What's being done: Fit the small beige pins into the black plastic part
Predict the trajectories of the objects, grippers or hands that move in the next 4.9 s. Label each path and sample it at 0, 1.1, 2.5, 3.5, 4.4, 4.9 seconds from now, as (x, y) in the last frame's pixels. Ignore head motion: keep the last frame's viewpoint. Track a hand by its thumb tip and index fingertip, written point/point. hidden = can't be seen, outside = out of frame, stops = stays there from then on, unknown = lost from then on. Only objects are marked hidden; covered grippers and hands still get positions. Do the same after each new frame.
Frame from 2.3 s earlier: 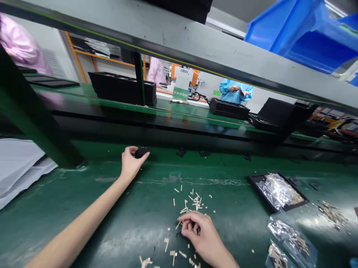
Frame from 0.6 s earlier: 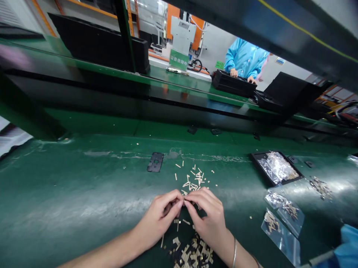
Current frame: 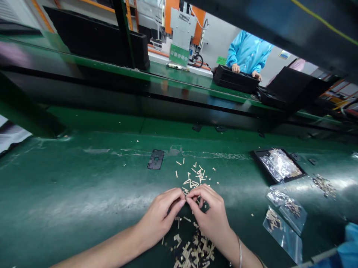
small beige and gold flex strip: (186, 197) (185, 197) (185, 199) (184, 191) (183, 204) (183, 206)
left hand: (185, 200)/(183, 210) (184, 201)/(187, 208) (183, 204)/(185, 214) (182, 192)/(181, 203) (185, 205)/(176, 213) (185, 205)/(175, 212)
right hand: (191, 198)/(187, 202) (192, 199)/(186, 200) (190, 201)/(186, 204) (205, 189)/(197, 188) (190, 207)/(185, 207) (190, 207)/(185, 206)

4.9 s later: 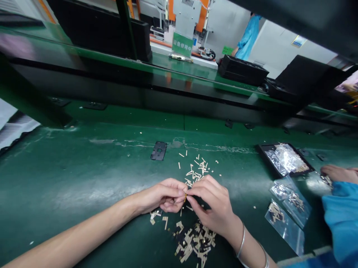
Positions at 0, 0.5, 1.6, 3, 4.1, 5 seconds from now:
black plastic part: (159, 150) (161, 146) (189, 187) stops
small beige and gold flex strip: (185, 195) (194, 191) (200, 178) stops
left hand: (187, 194)/(178, 201) (176, 161)/(171, 161) (192, 188)/(185, 184) (190, 192)/(189, 186) (191, 191)/(189, 186) (190, 187)/(190, 179)
right hand: (192, 197)/(187, 195) (197, 190)/(195, 194) (200, 180)/(203, 182) (199, 181)/(200, 183) (198, 179)/(200, 182) (198, 180)/(201, 181)

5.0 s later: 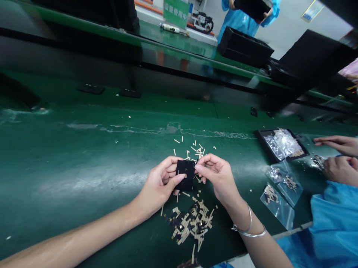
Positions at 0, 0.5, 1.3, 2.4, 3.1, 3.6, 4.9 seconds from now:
black plastic part: (186, 175) (187, 176) (185, 173) (186, 165) (214, 103) stops
small beige and gold flex strip: hidden hidden hidden hidden hidden (176, 175) (184, 171)
left hand: (187, 174)/(186, 165) (188, 176)/(188, 167) (188, 184)/(191, 155) (190, 175)/(186, 158) (183, 91)/(189, 100) (179, 169)/(174, 176) (180, 175)/(187, 180)
right hand: (195, 166)/(198, 167) (196, 167)/(199, 164) (192, 178)/(195, 176) (187, 177)/(189, 176) (173, 189)/(172, 182) (179, 180)/(179, 182) (190, 171)/(185, 176)

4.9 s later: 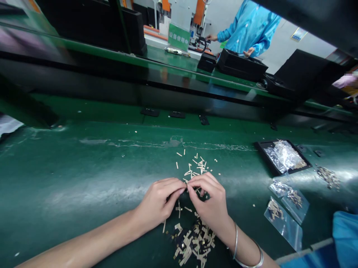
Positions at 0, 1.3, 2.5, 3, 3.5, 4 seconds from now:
small beige and gold flex strip: (186, 185) (187, 185) (184, 183) (184, 182) (184, 183) (183, 195)
left hand: (182, 189)/(189, 194) (183, 188)/(189, 195) (182, 184)/(185, 191) (182, 179)/(181, 189) (181, 179)/(178, 192) (184, 189)/(178, 198)
right hand: (192, 186)/(187, 190) (191, 189)/(186, 191) (190, 188)/(183, 187) (209, 175)/(200, 178) (196, 186)/(193, 190) (190, 196)/(185, 196)

